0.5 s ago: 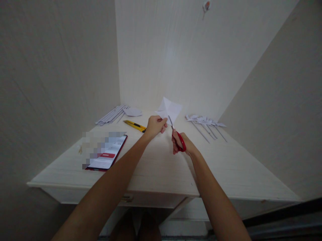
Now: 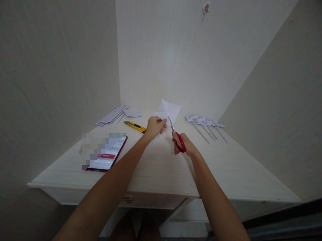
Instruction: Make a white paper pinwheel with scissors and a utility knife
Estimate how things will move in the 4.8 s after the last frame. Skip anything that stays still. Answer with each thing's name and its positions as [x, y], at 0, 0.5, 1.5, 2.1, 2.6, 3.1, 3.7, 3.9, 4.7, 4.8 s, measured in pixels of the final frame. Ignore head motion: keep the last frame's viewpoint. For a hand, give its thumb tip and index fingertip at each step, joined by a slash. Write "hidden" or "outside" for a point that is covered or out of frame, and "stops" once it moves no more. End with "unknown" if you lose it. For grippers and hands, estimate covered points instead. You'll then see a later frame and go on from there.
red-handled scissors: [176, 136] [176, 135] [189, 127] [185, 128] [180, 131] [174, 137] [189, 127] [185, 128] [174, 134] [173, 135]
creased white paper square: [168, 112] [160, 106] [174, 120] [176, 119] [166, 113] [161, 110] [163, 110] stops
left hand: [167, 119]/[165, 126] [159, 115]/[158, 119] [165, 117]/[164, 116] [171, 125]/[170, 131] [164, 120]/[162, 122] [159, 118]/[160, 121] [159, 119]/[160, 120] [160, 119]/[160, 120] [159, 117]/[158, 120] [159, 116]/[158, 120]
right hand: [172, 132]/[175, 145] [173, 135]/[172, 142] [180, 127]/[186, 132] [178, 128]/[180, 132] [172, 133]/[177, 136] [165, 141]/[171, 143] [183, 127]/[186, 123] [178, 128]/[181, 126] [177, 128]/[166, 137] [177, 129]/[165, 139]

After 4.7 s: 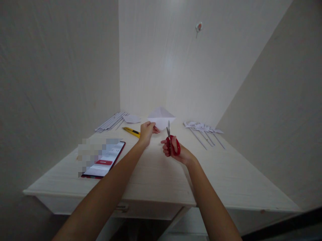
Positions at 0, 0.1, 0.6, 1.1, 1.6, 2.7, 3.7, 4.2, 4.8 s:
left hand: [156, 124]/[156, 126] [156, 123]/[156, 126] [156, 122]/[154, 127] [156, 121]/[154, 127] [158, 122]/[158, 129] [163, 125]/[160, 129] stops

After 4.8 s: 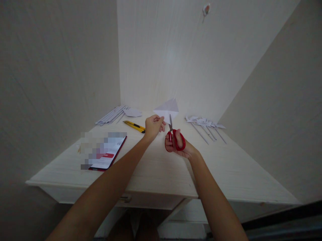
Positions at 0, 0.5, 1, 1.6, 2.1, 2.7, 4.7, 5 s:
red-handled scissors: [173, 135] [173, 135] [174, 135] [173, 135] [173, 135] [174, 135] [186, 128] [182, 131]
creased white paper square: [167, 111] [168, 111] [168, 111] [167, 111] [167, 111] [168, 111] [176, 118] [168, 113]
left hand: [165, 117]/[162, 122] [165, 117]/[162, 122] [165, 117]/[162, 122] [165, 117]/[162, 122] [165, 117]/[162, 122] [165, 117]/[162, 122] [170, 125]/[170, 131] [163, 119]/[163, 126]
right hand: [177, 127]/[169, 139] [176, 127]/[169, 139] [175, 127]/[170, 139] [175, 128]/[170, 140] [175, 128]/[171, 140] [174, 128]/[171, 141] [177, 128]/[180, 130] [177, 128]/[179, 134]

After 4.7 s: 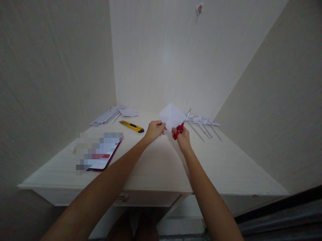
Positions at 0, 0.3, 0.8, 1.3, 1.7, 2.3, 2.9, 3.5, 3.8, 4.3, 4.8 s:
red-handled scissors: [181, 127] [178, 129] [170, 134] stops
creased white paper square: [172, 117] [164, 112] [157, 106] [164, 110] [164, 110] [165, 111] [165, 111] [164, 110] stops
left hand: [165, 124]/[166, 130] [158, 118]/[159, 125] [153, 112]/[154, 120] [158, 116]/[156, 124] [159, 117]/[157, 124] stops
right hand: [172, 127]/[176, 128] [172, 127]/[175, 132] [169, 129]/[162, 136] [170, 128]/[160, 141] [169, 129]/[159, 141] [169, 128]/[159, 141] [170, 128]/[159, 141] [170, 128]/[160, 140] [168, 129]/[164, 138] stops

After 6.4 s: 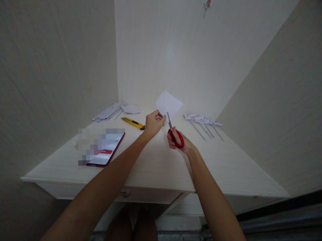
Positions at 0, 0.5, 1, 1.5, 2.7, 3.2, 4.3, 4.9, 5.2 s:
red-handled scissors: [173, 133] [173, 133] [173, 133] [174, 133] [186, 137] [188, 139] [191, 141] stops
creased white paper square: [168, 105] [168, 105] [167, 105] [167, 106] [170, 128] [169, 140] [168, 144] stops
left hand: [166, 116]/[164, 119] [166, 117]/[165, 119] [167, 117]/[165, 118] [166, 118]/[165, 119] [163, 126]/[164, 124] [162, 133]/[167, 130] [164, 142]/[166, 139] stops
right hand: [173, 126]/[171, 139] [172, 127]/[171, 139] [172, 127]/[170, 140] [171, 128]/[171, 141] [185, 138]/[187, 138] [189, 139]/[189, 139] [173, 136]/[170, 136] [174, 136]/[171, 135] [172, 139]/[168, 139]

